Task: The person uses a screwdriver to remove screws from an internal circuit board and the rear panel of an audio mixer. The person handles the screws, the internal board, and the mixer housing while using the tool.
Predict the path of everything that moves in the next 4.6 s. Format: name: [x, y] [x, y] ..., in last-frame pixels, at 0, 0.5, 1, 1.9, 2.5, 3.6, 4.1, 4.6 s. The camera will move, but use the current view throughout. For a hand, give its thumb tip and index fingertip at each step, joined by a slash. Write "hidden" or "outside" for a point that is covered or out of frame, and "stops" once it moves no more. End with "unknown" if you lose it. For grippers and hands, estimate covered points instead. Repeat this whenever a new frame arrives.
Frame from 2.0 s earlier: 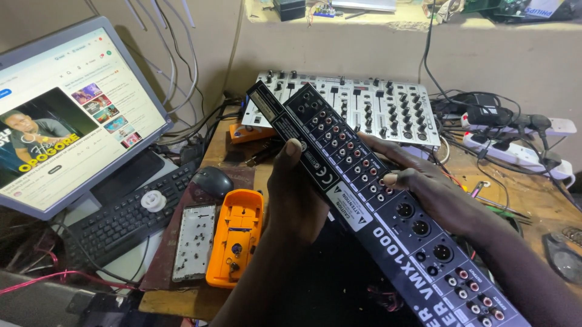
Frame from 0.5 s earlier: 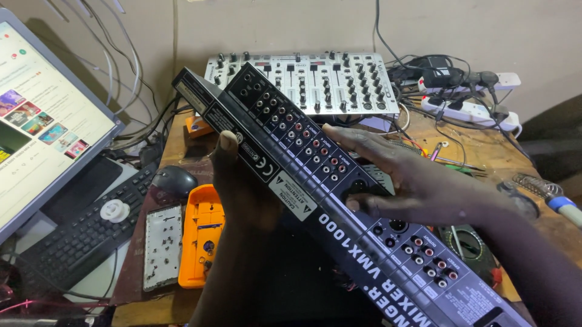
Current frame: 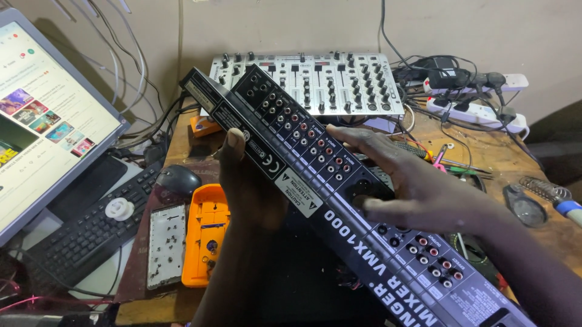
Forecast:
black Behringer mixer housing: [353, 209] [347, 208] [341, 209] [344, 214] [350, 194] [357, 198] [359, 164] [365, 179]
left hand: [234, 136]/[266, 117] [235, 138]/[266, 113] [246, 140]/[277, 130] [239, 148]/[274, 115] [243, 136]/[271, 124] [236, 149]/[276, 134] [264, 156]/[269, 124] [265, 156]/[271, 141]
right hand: [359, 207]/[330, 127] [365, 182]/[335, 132] [361, 211]/[331, 134] [360, 213]/[338, 136] [416, 224]/[356, 166] [409, 300]/[376, 251] unknown

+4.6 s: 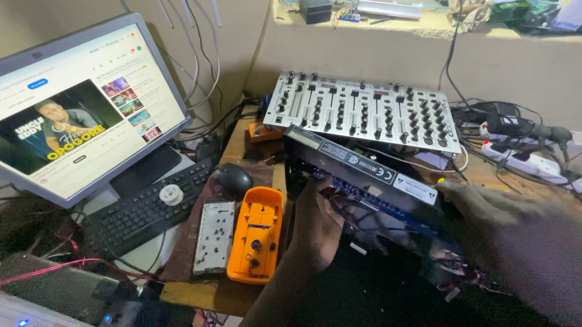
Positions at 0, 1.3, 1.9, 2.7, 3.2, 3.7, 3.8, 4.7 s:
black Behringer mixer housing: [427, 209] [407, 250] stops
left hand: [334, 169]/[335, 157] [271, 193]/[303, 180] [274, 187]/[302, 177] [274, 192]/[306, 184] [320, 203]/[309, 197] [324, 213]/[308, 198] [328, 222]/[315, 211] [336, 222]/[319, 211]
right hand: [443, 232]/[441, 176] [384, 308]/[405, 241] [399, 301]/[401, 242] [418, 289]/[404, 244] [421, 290]/[402, 241] [422, 278]/[400, 242] [412, 305]/[399, 246] [413, 283]/[398, 241]

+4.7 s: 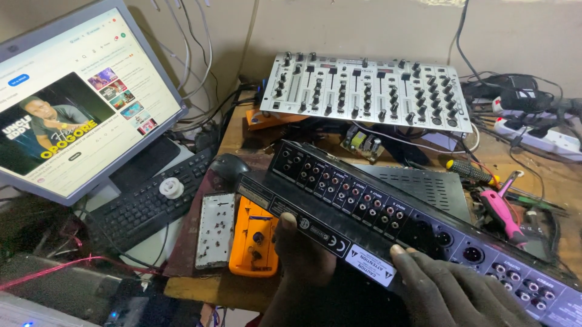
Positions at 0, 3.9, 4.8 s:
black Behringer mixer housing: [405, 250] [387, 250] [387, 250]
pink and black screwdriver: [500, 213] [500, 213] [472, 232]
left hand: [331, 218]/[314, 206] [193, 243]/[190, 231] unknown
right hand: [412, 291]/[395, 245] [552, 195]/[529, 162] [462, 235]/[460, 207]

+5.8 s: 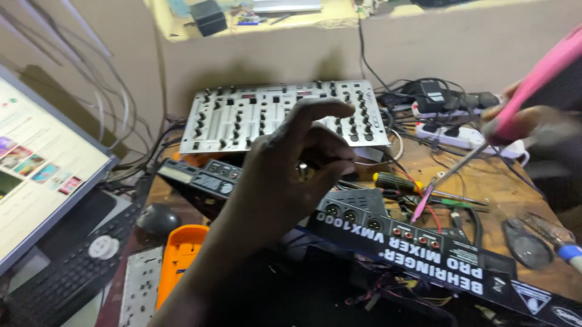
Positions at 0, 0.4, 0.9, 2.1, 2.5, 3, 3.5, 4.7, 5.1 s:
black Behringer mixer housing: [355, 234] [355, 234] [355, 234] [355, 234] [355, 219] [360, 207] [356, 204] [343, 250] [360, 249]
pink and black screwdriver: [474, 161] [523, 116] [511, 113] [496, 96] [464, 83] [433, 113] [421, 112] [419, 136] [353, 139]
small black screw: [353, 162] [347, 157] [347, 156] [364, 148] [350, 147] [338, 170] [331, 169] [328, 197] [286, 199]
left hand: [351, 169]/[349, 114] [347, 166]/[339, 108] [347, 166]/[338, 107] [300, 168]/[295, 164] [290, 223]/[312, 235] [274, 201]/[303, 201] [265, 184]/[287, 159] [257, 222]/[283, 186] [279, 224]/[309, 199]

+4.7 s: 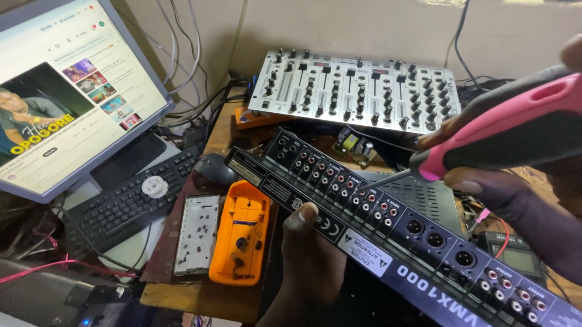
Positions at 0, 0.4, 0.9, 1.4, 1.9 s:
black Behringer mixer housing: [400, 250] [413, 252] stops
pink and black screwdriver: [473, 145] [454, 136] [436, 140] [424, 129] [413, 147]
left hand: [313, 204]/[331, 171] [329, 210]/[354, 190] [331, 217]/[352, 184] [335, 215]/[338, 174] [332, 214]/[338, 171]
right hand: [450, 181]/[432, 166] [431, 183]/[486, 60] [419, 191]/[458, 70] [390, 179]/[402, 76] [381, 153]/[384, 99]

